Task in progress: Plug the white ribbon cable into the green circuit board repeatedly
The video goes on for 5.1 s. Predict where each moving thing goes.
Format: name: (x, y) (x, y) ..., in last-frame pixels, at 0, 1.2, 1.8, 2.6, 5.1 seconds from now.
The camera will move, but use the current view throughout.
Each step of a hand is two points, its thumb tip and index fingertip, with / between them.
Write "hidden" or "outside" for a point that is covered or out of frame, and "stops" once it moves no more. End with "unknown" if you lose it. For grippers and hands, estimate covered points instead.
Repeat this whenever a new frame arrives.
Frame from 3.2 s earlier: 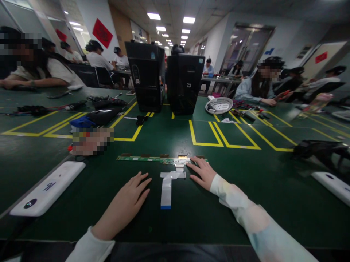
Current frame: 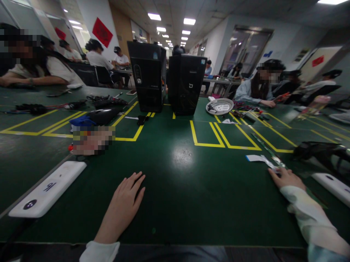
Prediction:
white ribbon cable with blue tip: (260, 159) (249, 161) (167, 184) (145, 204) (145, 204)
left hand: (144, 189)/(145, 175) (144, 189)/(145, 175) (133, 185)/(133, 176) (130, 184)/(129, 175) (133, 185)/(129, 175)
right hand: (269, 167)/(275, 171) (260, 169)/(260, 165) (184, 177)/(179, 171) (191, 169)/(187, 155) unknown

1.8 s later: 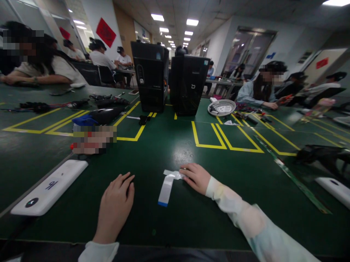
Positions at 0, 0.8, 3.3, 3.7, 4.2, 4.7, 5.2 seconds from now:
long green circuit board: (284, 167) (284, 167) hidden (214, 169) (177, 165) (169, 162) (167, 161)
white ribbon cable with blue tip: (167, 185) (145, 204) stops
right hand: (185, 178)/(180, 172) (192, 171)/(188, 156) unknown

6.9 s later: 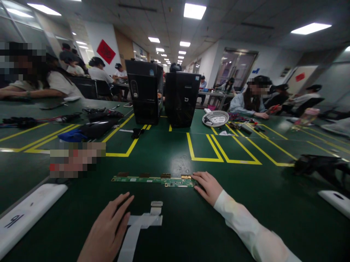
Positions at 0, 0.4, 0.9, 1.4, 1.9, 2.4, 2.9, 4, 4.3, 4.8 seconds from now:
white ribbon cable with blue tip: (134, 231) (138, 228) (133, 233) (138, 229) (153, 230) (154, 247) (157, 238) (168, 214) (168, 213) (169, 217)
left hand: (126, 215)/(130, 198) (138, 233)/(151, 218) (140, 234)/(152, 216) (158, 248)/(170, 219) (184, 218)/(185, 213) (176, 214)/(181, 212) (177, 217)/(182, 211) (188, 219)/(189, 199) (187, 217)/(188, 198) (185, 213)/(189, 198)
right hand: (195, 186)/(191, 177) (196, 187)/(191, 178) (197, 188)/(191, 177) (197, 188)/(191, 176) (197, 188)/(191, 177) (198, 190)/(191, 178) (198, 190)/(191, 178) (195, 194)/(189, 184) stops

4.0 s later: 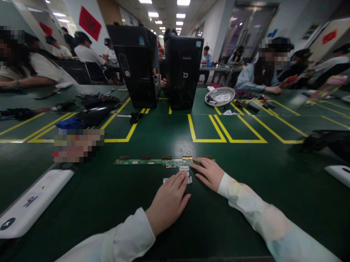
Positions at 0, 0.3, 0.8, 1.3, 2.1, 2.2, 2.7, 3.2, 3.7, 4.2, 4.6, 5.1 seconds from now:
long green circuit board: (165, 162) (165, 162) (164, 161) (164, 162) (164, 166) (164, 166) (162, 167) (209, 180) (286, 192) (298, 168) (299, 161) (299, 163)
white ribbon cable with blue tip: (171, 191) (172, 190) (172, 193) (171, 199) (171, 192) (171, 192) (172, 192) (218, 204) (263, 199) (269, 163) (271, 155) (271, 161)
left hand: (189, 195)/(190, 179) (189, 194)/(190, 177) (187, 190)/(191, 177) (184, 188)/(191, 178) (131, 197)/(132, 185) (125, 199)/(125, 187) (124, 195)/(123, 182) stops
right hand: (197, 174)/(190, 165) (197, 174)/(190, 165) (198, 174)/(190, 166) (198, 174)/(190, 165) (198, 173)/(190, 165) (198, 173)/(190, 166) (186, 185)/(179, 172) (235, 200)/(225, 185) (288, 210)/(279, 194) (284, 171)/(289, 168) (288, 163)/(290, 164) (288, 164)/(289, 165)

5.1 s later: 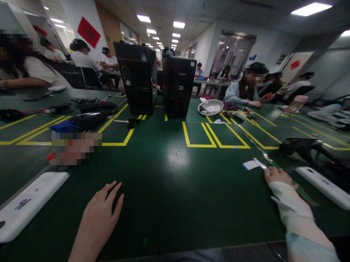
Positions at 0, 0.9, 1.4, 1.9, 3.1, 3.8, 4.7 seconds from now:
long green circuit board: (270, 160) (270, 160) (270, 160) (270, 160) (270, 161) (267, 173) hidden
white ribbon cable with blue tip: (254, 164) (159, 179) (134, 210) (131, 214) (145, 208) (143, 208) (138, 211)
left hand: (123, 197)/(119, 183) (122, 195)/(119, 183) (120, 196)/(119, 184) (122, 196)/(119, 184) (134, 200)/(137, 185) (134, 201)/(138, 188) (129, 202)/(140, 190)
right hand: (267, 166)/(269, 168) (172, 173)/(169, 164) (151, 201)/(147, 184) (151, 205)/(146, 186) (264, 165)/(271, 164) (274, 185)/(271, 177) unknown

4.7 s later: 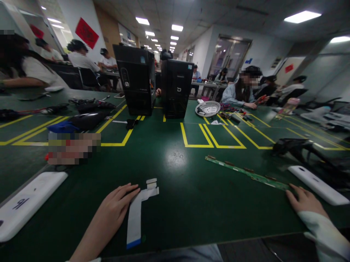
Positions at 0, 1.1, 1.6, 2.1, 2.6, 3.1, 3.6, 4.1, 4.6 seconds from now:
long green circuit board: hidden (167, 161) (153, 162) (154, 161) (156, 161) (156, 159) stops
white ribbon cable with blue tip: (136, 210) (136, 210) (136, 210) (136, 212) (139, 212) (162, 190) stops
left hand: (127, 202)/(138, 190) (132, 200)/(138, 188) (132, 200)/(137, 189) (135, 204)/(142, 191) (155, 202)/(163, 187) (177, 187)/(178, 174) stops

